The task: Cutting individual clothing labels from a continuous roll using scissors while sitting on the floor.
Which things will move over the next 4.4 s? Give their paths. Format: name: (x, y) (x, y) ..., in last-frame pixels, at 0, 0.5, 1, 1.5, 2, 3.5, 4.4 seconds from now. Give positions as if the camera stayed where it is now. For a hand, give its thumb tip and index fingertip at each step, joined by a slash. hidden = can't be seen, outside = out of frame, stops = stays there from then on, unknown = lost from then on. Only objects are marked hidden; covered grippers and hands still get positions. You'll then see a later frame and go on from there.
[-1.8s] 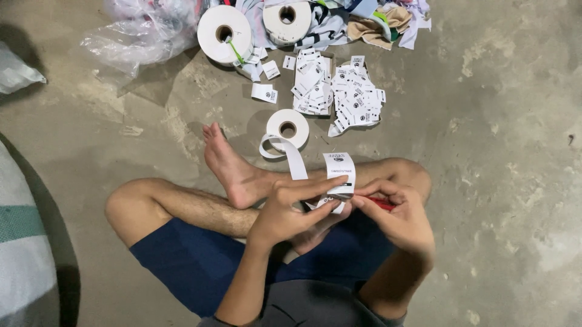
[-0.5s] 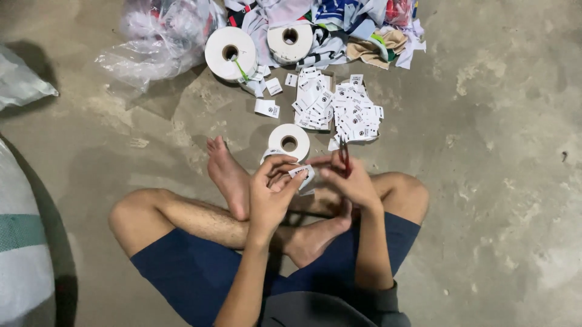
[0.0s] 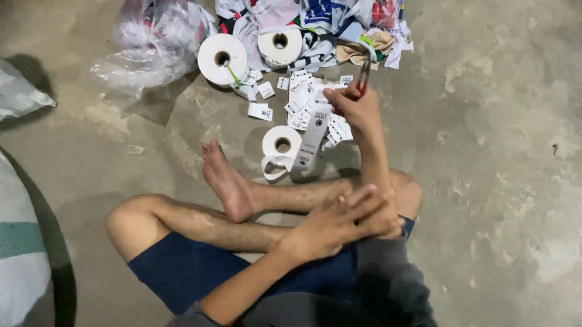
red thread snips: (364, 76) (332, 56) (398, 142) (392, 166) (369, 188) (359, 197) (356, 202)
printed label strip: (311, 141) (297, 114) (339, 136) (338, 169) (318, 177) (324, 179) (325, 185)
left hand: (354, 226)/(398, 217) (407, 289)/(433, 276) (345, 196)/(323, 154) (332, 197)/(335, 181) (322, 193)/(323, 169) (322, 197)/(329, 173) (324, 202)/(329, 177)
right hand: (329, 93)/(356, 100) (303, 73)/(328, 76) (347, 150)/(375, 162) (347, 167)/(373, 181) (357, 187)/(353, 181) (356, 197)/(355, 192) (349, 202)/(350, 197)

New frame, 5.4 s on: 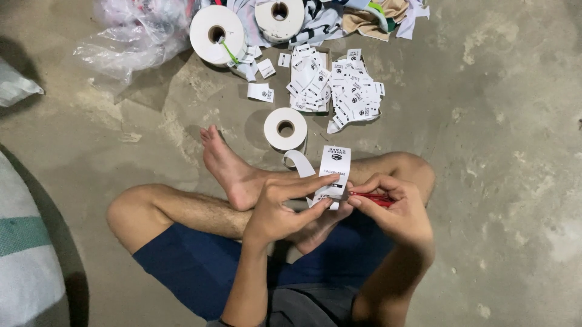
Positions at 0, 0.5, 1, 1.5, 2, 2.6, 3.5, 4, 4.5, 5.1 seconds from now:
red thread snips: (364, 197) (364, 197) (367, 199) (367, 201) (367, 201) (378, 164) (333, 88) (352, 149) (403, 153) (405, 145)
printed label strip: (331, 183) (332, 184) (332, 188) (323, 195) (317, 186) (311, 189) (289, 161) (302, 166) (339, 164) (334, 166)
white clothing label: hidden hidden hidden (341, 170) (342, 171) (336, 157) (306, 75) hidden hidden hidden
left hand: (328, 202)/(336, 175) (330, 203)/(338, 175) (331, 208)/(340, 181) (330, 208)/(341, 181) (331, 209)/(341, 182) (327, 196)/(335, 167) (288, 159)/(281, 142) (304, 165)/(298, 151) (335, 194)/(314, 154) (336, 200)/(341, 180)
right hand: (356, 199)/(355, 193) (356, 198)/(355, 192) (356, 199)/(355, 194) (355, 200)/(355, 197) (353, 200)/(353, 198) (373, 168)/(362, 166) (330, 91)/(331, 103) (330, 166)/(344, 169) (347, 165)/(380, 177) (363, 155)/(385, 171)

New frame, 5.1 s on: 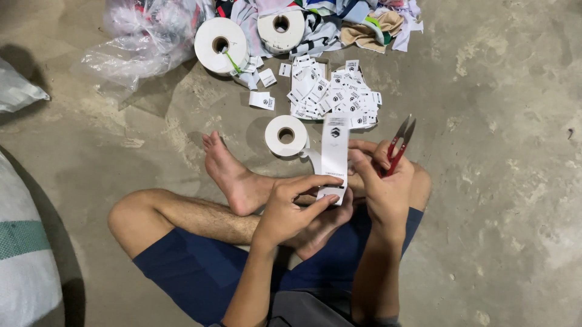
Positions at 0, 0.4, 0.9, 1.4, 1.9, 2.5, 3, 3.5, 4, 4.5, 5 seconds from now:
red thread snips: (400, 145) (381, 173) (362, 202) (364, 205) (364, 208) (364, 209) (366, 210) (365, 211) (366, 213) (366, 214) (366, 176)
printed label strip: (333, 165) (314, 170) (321, 184) (326, 185) (326, 187) (325, 187) (325, 187) (325, 187) (322, 186) (318, 183) (316, 176)
left hand: (335, 198)/(340, 178) (320, 192)/(320, 170) (326, 201)/(328, 177) (330, 211)/(337, 186) (331, 215)/(337, 190) (332, 214)/(337, 191) (330, 214)/(336, 189) (333, 217)/(338, 192) (333, 219)/(339, 194) (334, 220)/(341, 194) (331, 212)/(338, 184)
right hand: (360, 156)/(381, 170) (381, 186)/(367, 172) (359, 206)/(359, 200) (357, 209)/(358, 204) (356, 212)/(356, 205) (357, 213)/(358, 207) (357, 215)/(358, 208) (359, 213)/(358, 209) (356, 215)/(357, 212) (352, 216)/(356, 214) (375, 178)/(361, 179)

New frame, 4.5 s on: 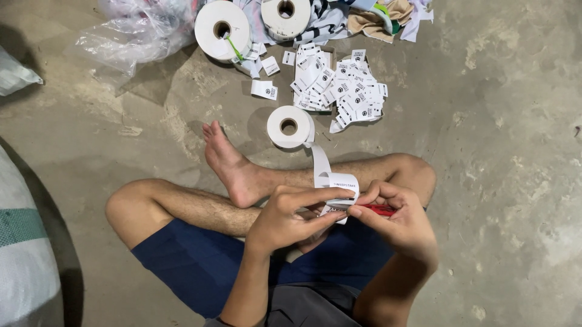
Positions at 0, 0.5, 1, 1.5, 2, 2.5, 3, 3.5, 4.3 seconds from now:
red thread snips: (371, 209) (372, 170) (373, 91) (374, 123) (413, 156) (427, 158) (394, 161) (374, 179) (369, 190)
printed label strip: (324, 176) (322, 170) (300, 163) (306, 159) (349, 160) (353, 173) (317, 165) (324, 169) (332, 172)
white clothing label: (344, 185) (340, 174) (356, 99) hidden hidden hidden hidden hidden hidden
left hand: (339, 215)/(348, 188) (336, 206)/(344, 178) (305, 173)/(302, 145) (306, 163)/(300, 145) (336, 188)/(330, 145) (343, 211)/(347, 193) (321, 182)/(318, 165) (326, 182)/(327, 162) (335, 191)/(337, 168)
right hand: (357, 211)/(361, 209) (380, 173)/(366, 173) (367, 97)/(363, 102) (364, 123)/(351, 139) (357, 163)/(387, 174) (365, 168)/(396, 181) (376, 163)/(370, 181) (373, 178)/(358, 172) (362, 191)/(357, 182)

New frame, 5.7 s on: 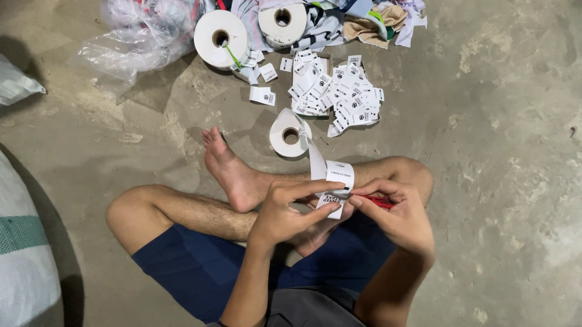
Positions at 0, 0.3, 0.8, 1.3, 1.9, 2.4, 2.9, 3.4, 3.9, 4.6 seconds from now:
red thread snips: (369, 200) (369, 200) (371, 201) (370, 204) (370, 204) (365, 203) (371, 205) (407, 162) (375, 101) (344, 138)
printed label strip: (327, 178) (327, 178) (325, 177) (323, 177) (320, 176) (321, 176) (321, 174) (321, 172) (299, 157) (302, 156)
white clothing label: hidden hidden hidden hidden hidden hidden (343, 181) (350, 174) (346, 101) hidden
left hand: (333, 206)/(340, 182) (335, 207)/(340, 183) (332, 205)/(337, 181) (334, 210)/(342, 187) (334, 211)/(342, 187) (334, 210)/(342, 185) (336, 212)/(345, 186) (339, 212)/(350, 186) (298, 171)/(289, 134) (300, 159)/(293, 143)
right hand: (357, 200)/(353, 193) (359, 200)/(353, 194) (362, 202)/(358, 193) (356, 203)/(351, 198) (356, 202)/(352, 200) (361, 205)/(357, 197) (357, 204)/(353, 200) (376, 175)/(388, 182) (348, 109)/(364, 119) (320, 157)/(338, 154)

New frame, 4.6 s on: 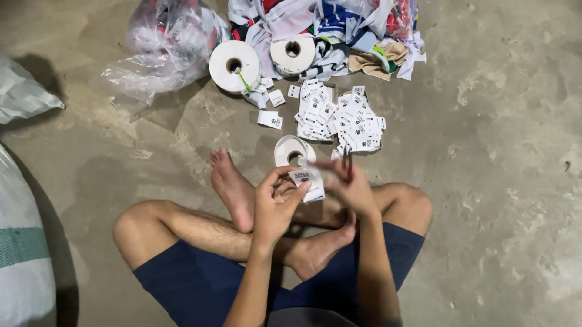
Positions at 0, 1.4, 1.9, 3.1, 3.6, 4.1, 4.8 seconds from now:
red thread snips: (347, 165) (398, 214) (401, 211) (372, 228) (369, 234) stops
printed label strip: (308, 183) (346, 201) (341, 206) (331, 213) (336, 220) stops
left hand: (306, 185)/(300, 170) (344, 234)/(351, 198) (341, 225)/(348, 201) (335, 230)/(340, 213) (339, 240)/(348, 221) (340, 243)/(351, 224) (340, 245)/(350, 226)
right hand: (324, 183)/(342, 180) (357, 211)/(382, 228) (355, 215)/(385, 228) (367, 233)/(368, 222) (364, 239)/(363, 232) (365, 240)/(364, 235) (366, 240)/(365, 238)

